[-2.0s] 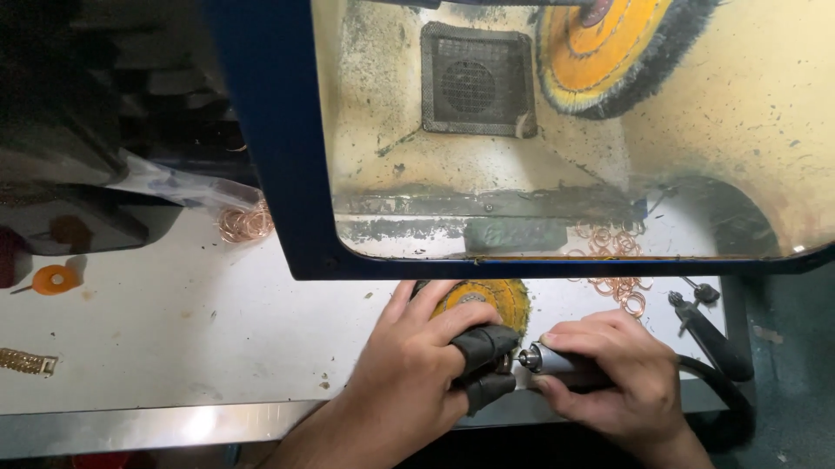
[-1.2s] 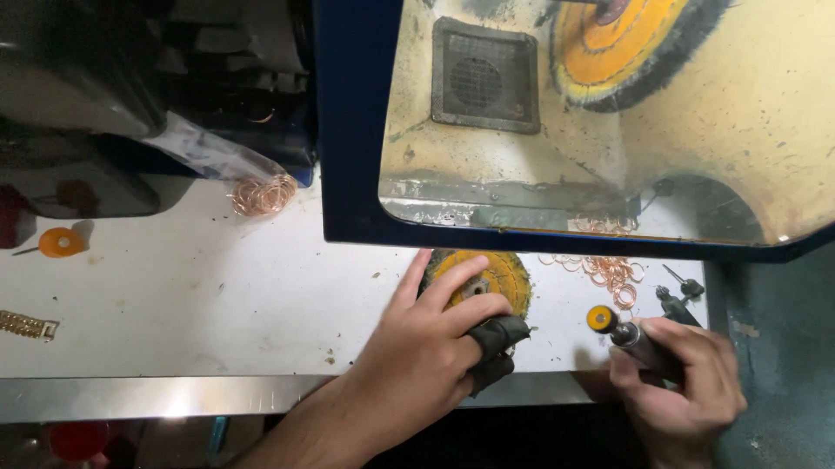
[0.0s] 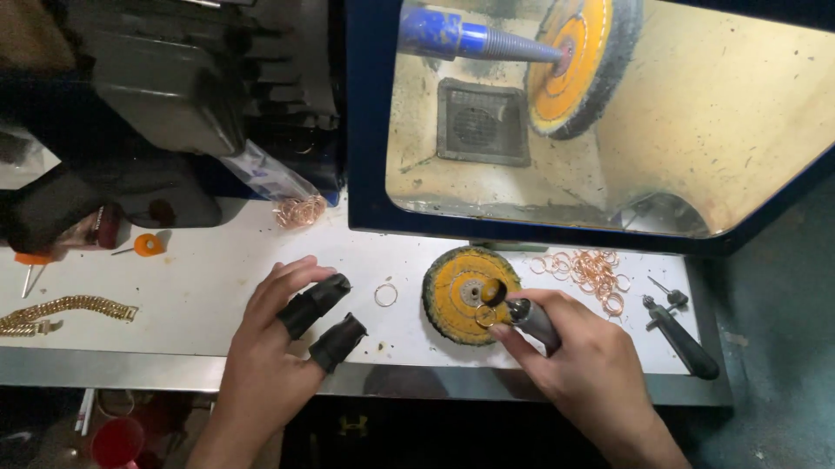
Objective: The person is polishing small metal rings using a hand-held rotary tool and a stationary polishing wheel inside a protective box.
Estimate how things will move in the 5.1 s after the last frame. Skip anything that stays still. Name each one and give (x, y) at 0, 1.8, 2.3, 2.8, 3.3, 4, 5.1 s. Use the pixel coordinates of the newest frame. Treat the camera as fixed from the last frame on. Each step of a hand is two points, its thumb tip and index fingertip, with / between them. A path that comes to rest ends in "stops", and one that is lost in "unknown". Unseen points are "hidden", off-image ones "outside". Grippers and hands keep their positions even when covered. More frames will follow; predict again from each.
thin copper ring: (485, 317) (409, 270) stops
small stack of copper rings: hidden hidden hidden hidden hidden (596, 277) (480, 329)
left hand: (353, 326)/(337, 280) (316, 329)/(277, 266) (320, 320)/(306, 270) (328, 336)/(303, 279) (304, 334)/(291, 285) (327, 321)/(292, 271) (401, 385)/(413, 321)

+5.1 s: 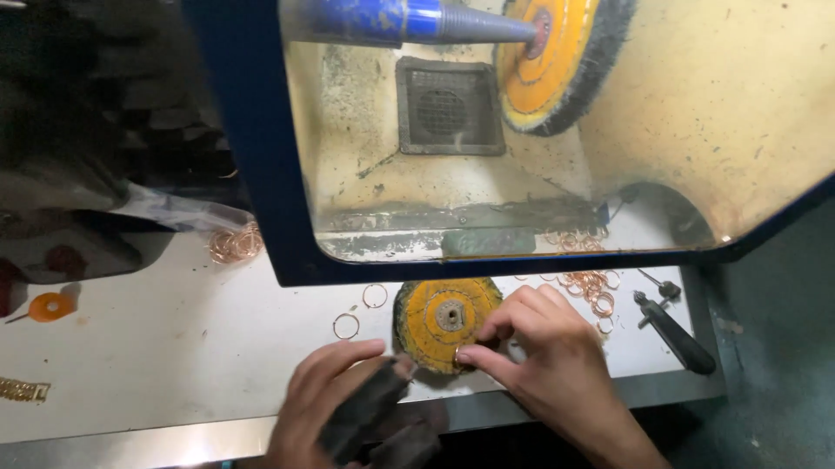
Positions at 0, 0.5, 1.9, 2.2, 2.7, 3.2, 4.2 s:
small stack of copper rings: (462, 356) (477, 355) (481, 355) (469, 360) (472, 361) (476, 354) (466, 359)
left hand: (373, 456)/(385, 362) (427, 402)/(452, 341) (461, 376)/(454, 355) (452, 377)/(459, 323) (466, 372)/(460, 328) (450, 371)/(446, 356) (441, 375)/(445, 325)
right hand: (459, 353)/(489, 342) (460, 357)/(504, 348) (504, 371)/(476, 357) (481, 387)/(475, 356) (475, 392)/(476, 359) (484, 356)/(486, 355) (553, 258)/(555, 256)

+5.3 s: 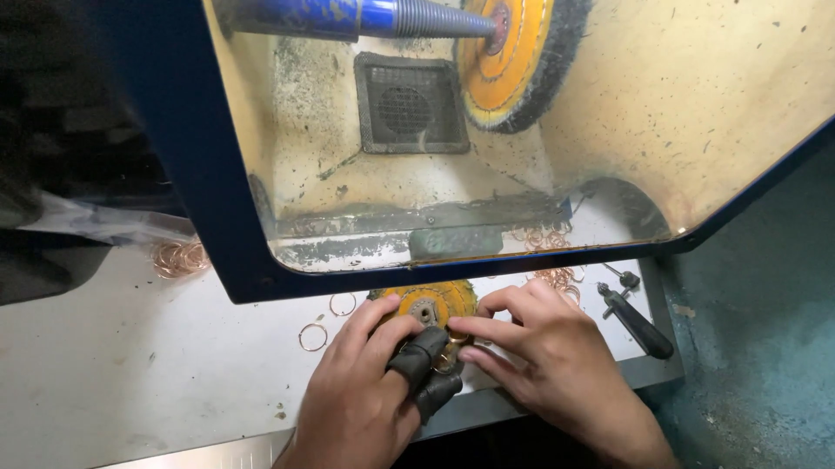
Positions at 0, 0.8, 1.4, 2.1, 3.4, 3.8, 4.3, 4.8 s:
small stack of copper rings: (447, 352) (444, 362) (444, 360) (444, 361) (440, 365) (446, 367) (456, 370) (451, 379)
left hand: (429, 379)/(420, 354) (435, 381)/(425, 350) (434, 378)/(428, 351) (442, 376)/(432, 347) (435, 377)/(423, 360) (450, 380)/(429, 368) (457, 381)/(437, 368) (465, 406)/(445, 361)
right hand: (462, 352)/(450, 323) (465, 340)/(469, 341) (448, 372)/(451, 374) (449, 373)/(444, 371) (444, 359)/(465, 343) outside unknown

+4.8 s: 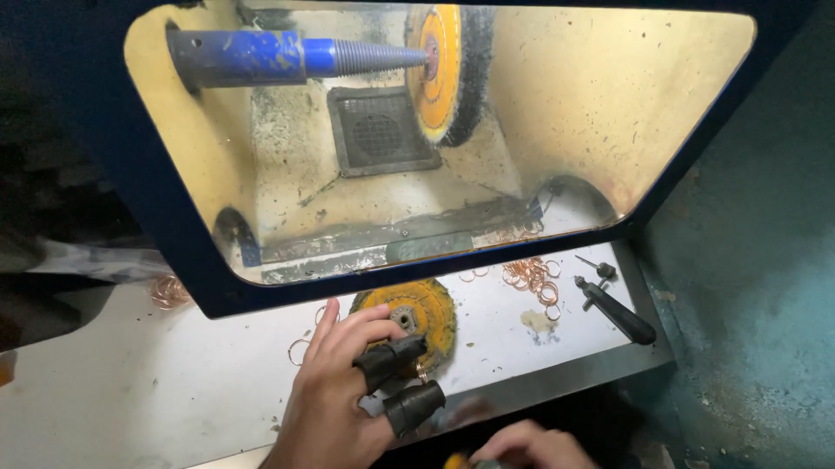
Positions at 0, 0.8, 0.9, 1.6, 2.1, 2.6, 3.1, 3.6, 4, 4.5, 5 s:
hand-held rotary tool: (485, 464) (493, 289) (494, 287) (515, 325) (485, 339) stops
small stack of copper rings: (421, 373) (445, 312) (447, 311) (434, 351) stops
left hand: (435, 396)/(415, 356) (452, 326)/(423, 305) (454, 325)/(420, 306) (442, 370)/(428, 343) (409, 386)/(412, 365) (411, 385)/(413, 370) (408, 381)/(406, 371) (408, 382)/(406, 372) (408, 389)/(406, 371) (402, 385)/(406, 376) (408, 376)/(410, 372)
right hand: outside/(479, 455) (473, 295)/(499, 274) (474, 293)/(500, 273) (493, 343)/(510, 308) (465, 357)/(470, 320) (469, 357)/(474, 323) stops

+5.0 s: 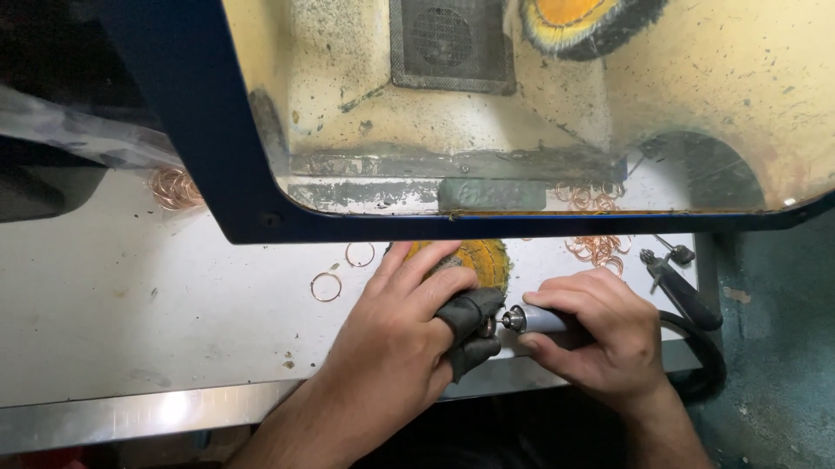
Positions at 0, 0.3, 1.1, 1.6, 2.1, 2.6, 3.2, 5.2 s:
hand-held rotary tool: (548, 320) (546, 322) (549, 321) (553, 323) (554, 326) (552, 326) (642, 316) hidden
small stack of copper rings: (488, 327) (489, 327) (489, 326) (488, 327) (491, 328) (489, 329) (491, 331) (340, 261)
left hand: (447, 345)/(450, 341) (445, 352)/(450, 343) (464, 342)/(463, 333) (446, 348)/(471, 324) (452, 344)/(480, 317) (454, 346)/(469, 328) (466, 352)/(467, 337) (259, 311)/(262, 262)
right hand: (522, 337)/(528, 297) (519, 338)/(530, 299) (521, 337)/(532, 295) (524, 338)/(530, 299) (527, 342)/(534, 300) (521, 341)/(533, 301) (614, 326)/(648, 296) unknown

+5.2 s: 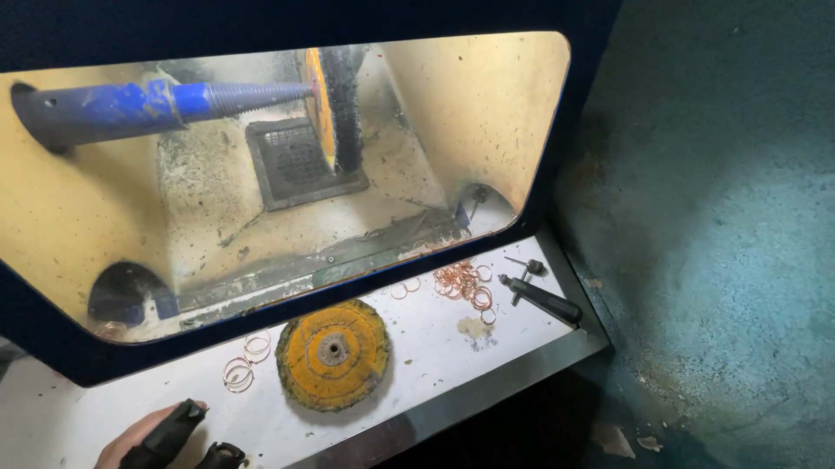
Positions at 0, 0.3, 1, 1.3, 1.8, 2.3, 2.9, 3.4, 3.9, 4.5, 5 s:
small copper ring: hidden hidden (480, 283) (482, 288) (383, 351) (349, 371) (359, 385) (366, 395) stops
left hand: (203, 449)/(200, 399) (201, 461)/(213, 418) (334, 415)/(338, 374) (352, 433)/(336, 372) (337, 448)/(323, 384) (351, 433)/(351, 391) (348, 422)/(337, 402) (342, 425)/(341, 366) (354, 416)/(337, 362) (363, 413)/(348, 378) (358, 412)/(344, 391)

